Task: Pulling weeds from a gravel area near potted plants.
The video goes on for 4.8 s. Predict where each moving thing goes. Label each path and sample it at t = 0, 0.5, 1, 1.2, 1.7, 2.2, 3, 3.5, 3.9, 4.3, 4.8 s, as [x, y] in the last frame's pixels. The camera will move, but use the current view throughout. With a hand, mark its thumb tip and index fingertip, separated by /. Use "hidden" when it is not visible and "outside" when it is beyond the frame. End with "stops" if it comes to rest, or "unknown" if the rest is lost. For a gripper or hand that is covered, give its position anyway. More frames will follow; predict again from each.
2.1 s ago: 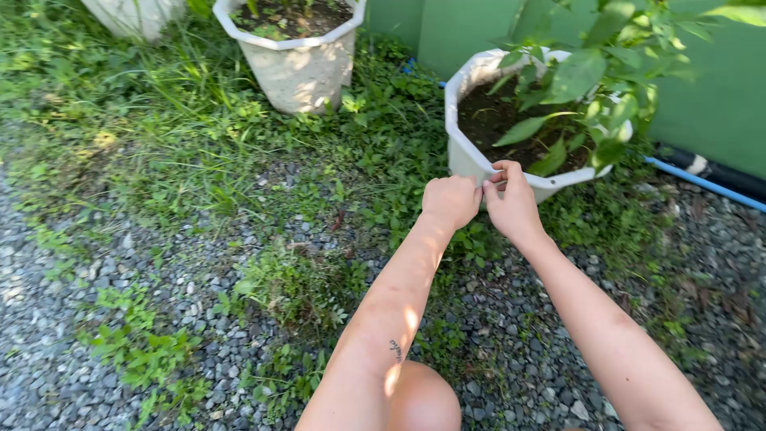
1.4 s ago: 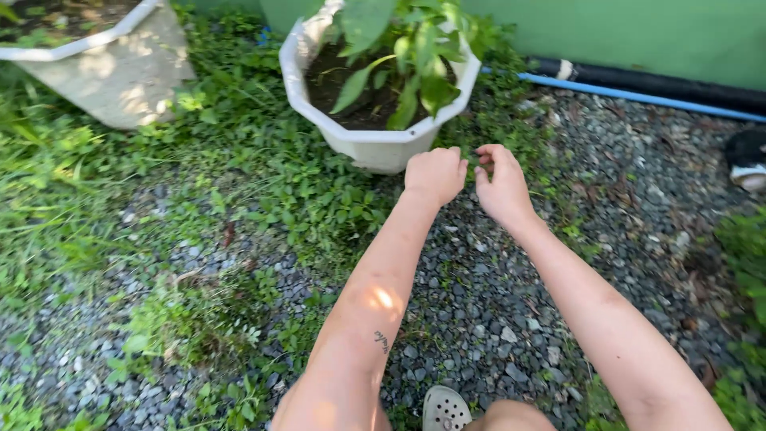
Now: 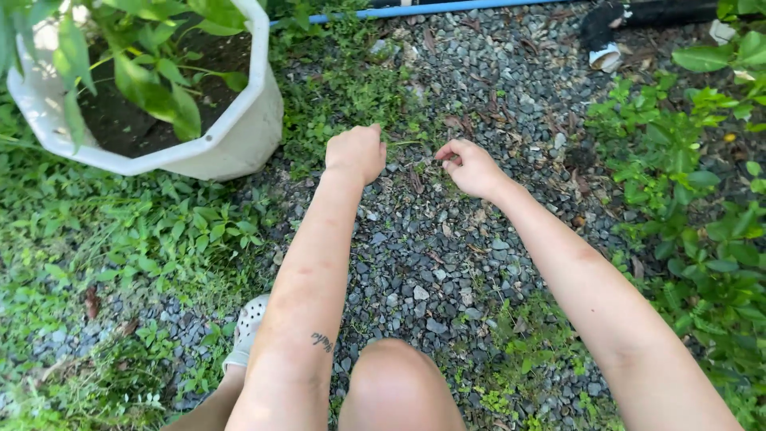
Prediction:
left hand: [383, 146]/[371, 140] [375, 105]/[367, 102] [348, 95]/[341, 85] [361, 98]/[357, 87] [403, 86]/[399, 80] [396, 83]/[391, 79] [371, 74]/[361, 74] [362, 80]/[356, 72] stops
right hand: [446, 166]/[440, 159] [444, 149]/[442, 141] [412, 137]/[411, 128] [404, 129]/[404, 121] [405, 127]/[407, 119] [401, 134]/[400, 123] [358, 175]/[347, 170] [341, 159]/[334, 137] [337, 157]/[359, 124] [346, 151]/[365, 138] [351, 146]/[355, 153]

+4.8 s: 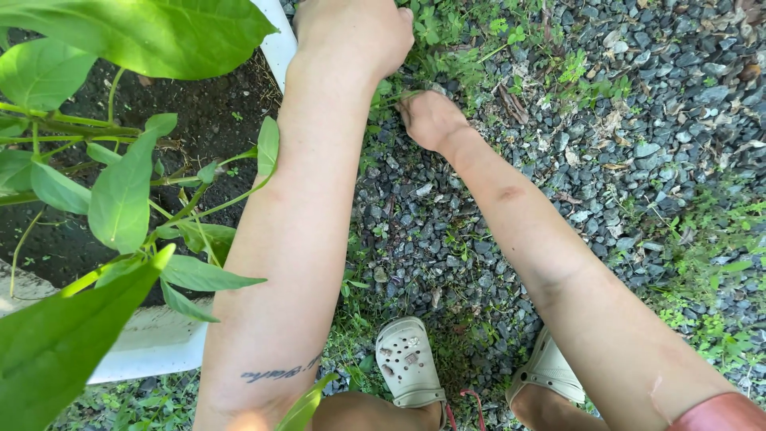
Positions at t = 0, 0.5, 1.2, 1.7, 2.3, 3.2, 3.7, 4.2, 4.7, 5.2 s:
bunch of green weeds: hidden hidden [456, 33] [456, 33] [457, 39] [475, 30] [484, 20] [471, 23] [451, 50] [461, 78]
left hand: [406, 13]/[384, 1] [406, 13]/outside [418, 12]/[383, 11] [418, 22]/[380, 21] [422, 21]/[383, 20] [426, 29]/[391, 28] [425, 26]/[390, 25] [422, 28]/[387, 23] [427, 25]/[387, 19] [428, 28]/[392, 29]
right hand: [401, 107]/[409, 113] [407, 110]/[408, 109] [408, 82]/[399, 69] [423, 69]/[425, 54] [432, 72]/[428, 62] [450, 84]/[439, 65] [451, 57]/[457, 21] [451, 57]/[451, 42] [462, 80]/[449, 51] [464, 98]/[446, 80]

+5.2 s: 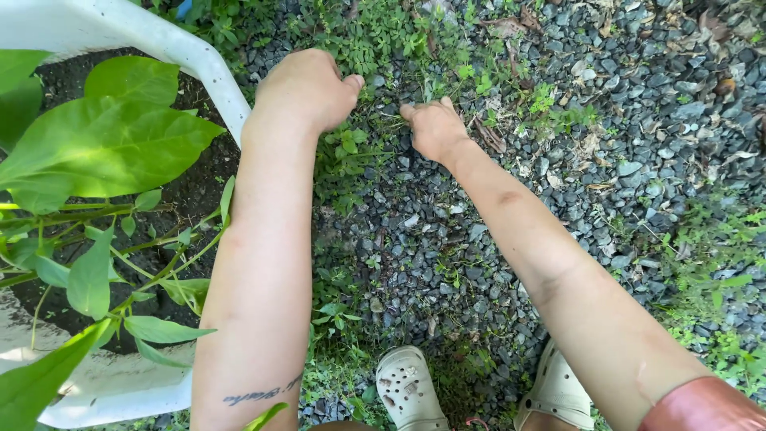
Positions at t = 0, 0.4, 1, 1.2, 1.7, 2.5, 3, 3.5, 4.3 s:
bunch of green weeds: [409, 115] [407, 136] [450, 63] [437, 81] [422, 106] [468, 87] [452, 109] [457, 102] [489, 121]
left hand: [356, 83]/[330, 88] [355, 84]/[329, 88] [354, 83]/[326, 88] [355, 84]/[327, 86] [354, 85]/[327, 87] [347, 84]/[326, 88] [356, 80]/[334, 84] [356, 79]/[334, 81] [360, 66]/[341, 59]
right hand: [424, 131]/[405, 118] [420, 149]/[411, 143] [451, 77]/[460, 78] [422, 97]/[451, 90] [422, 123]/[440, 121] [461, 88]/[457, 92] [426, 129]/[461, 123] [454, 120]/[463, 127] [484, 135]/[498, 113]

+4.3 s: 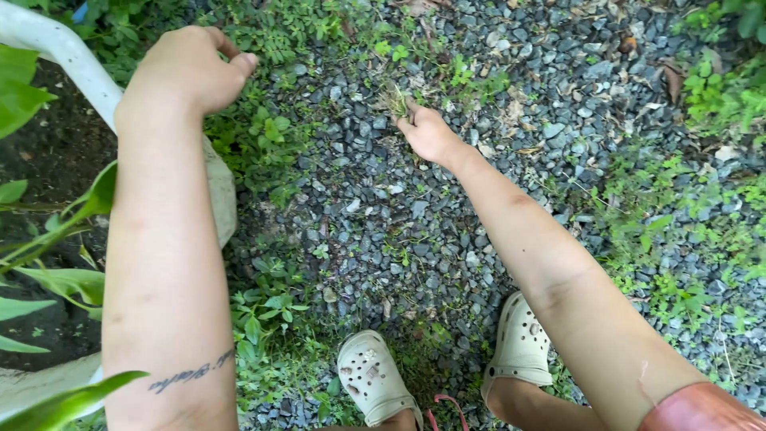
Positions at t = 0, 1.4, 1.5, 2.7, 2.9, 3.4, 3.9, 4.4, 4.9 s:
bunch of green weeds: [397, 104] [381, 58] [378, 60] [381, 91] [396, 84] [440, 67] [437, 73] [440, 80] [407, 122]
left hand: [250, 63]/[232, 58] [378, 164]/[352, 98] [377, 165]/[350, 99] [384, 167]/[358, 104] [385, 167]/[357, 102] [386, 166]/[357, 102] [386, 167]/[358, 102] [386, 167]/[359, 101] [391, 166]/[363, 100]
right hand: [400, 119]/[411, 98] [372, 94]/[394, 66] [368, 96]/[387, 58] [388, 95]/[393, 82] [408, 89]/[418, 69] [441, 73]/[459, 57] [450, 82]/[454, 83] [457, 100]/[454, 92] [413, 141]/[416, 137]

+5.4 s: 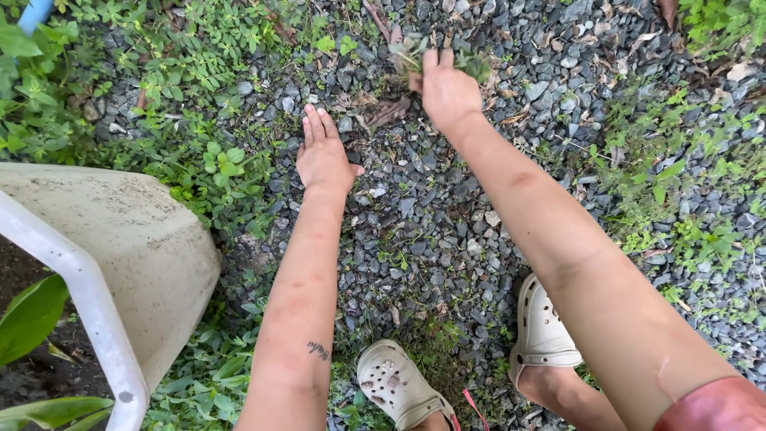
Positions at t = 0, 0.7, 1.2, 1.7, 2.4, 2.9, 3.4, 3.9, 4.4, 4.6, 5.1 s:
bunch of green weeds: [425, 60] [439, 72] [434, 84] [391, 109] [463, 55] [483, 50] [487, 50] [366, 125] [337, 86] [338, 73] [341, 88]
right hand: [423, 79]/[435, 61] [438, 92]/[448, 91] [429, 107]/[445, 108] [383, 127]/[395, 123] [441, 75]/[470, 67] [471, 73]/[478, 69] [470, 69]/[475, 57] [381, 142]/[381, 132] [348, 97]/[354, 71] [350, 83]/[359, 59] [348, 92]/[359, 94]

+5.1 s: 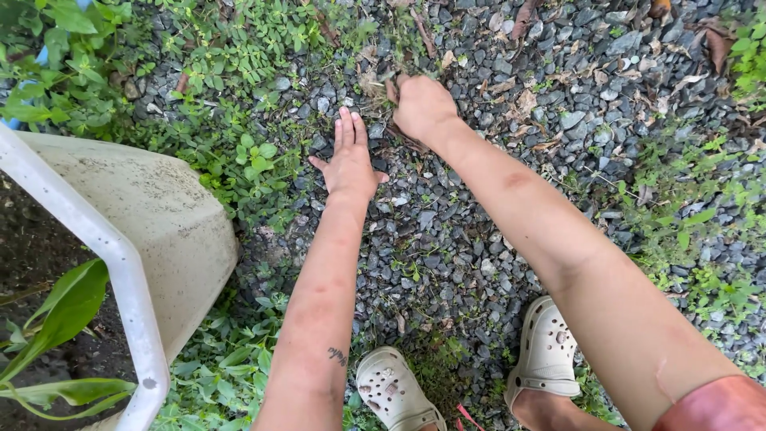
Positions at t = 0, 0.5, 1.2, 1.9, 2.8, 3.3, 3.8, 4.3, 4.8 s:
bunch of green weeds: [385, 87] [362, 74] [389, 54] [403, 81] [442, 79] [522, 69] [628, 29] [637, 75] [565, 125]
left hand: [386, 183]/[354, 112] [384, 182]/[352, 112] [383, 182]/[352, 111] [385, 180]/[354, 107] [387, 94]/[393, 87] [403, 78]/[410, 57] [429, 101]/[447, 59] [455, 89]/[519, 100] [383, 106]/[394, 19]
right hand: [392, 92]/[402, 96] [368, 83]/[379, 63] [395, 53]/[415, 32] [414, 100]/[422, 90] [426, 112]/[432, 106] [479, 120]/[492, 112] [546, 97]/[547, 85] [555, 129]/[543, 123] [589, 175]/[501, 147]

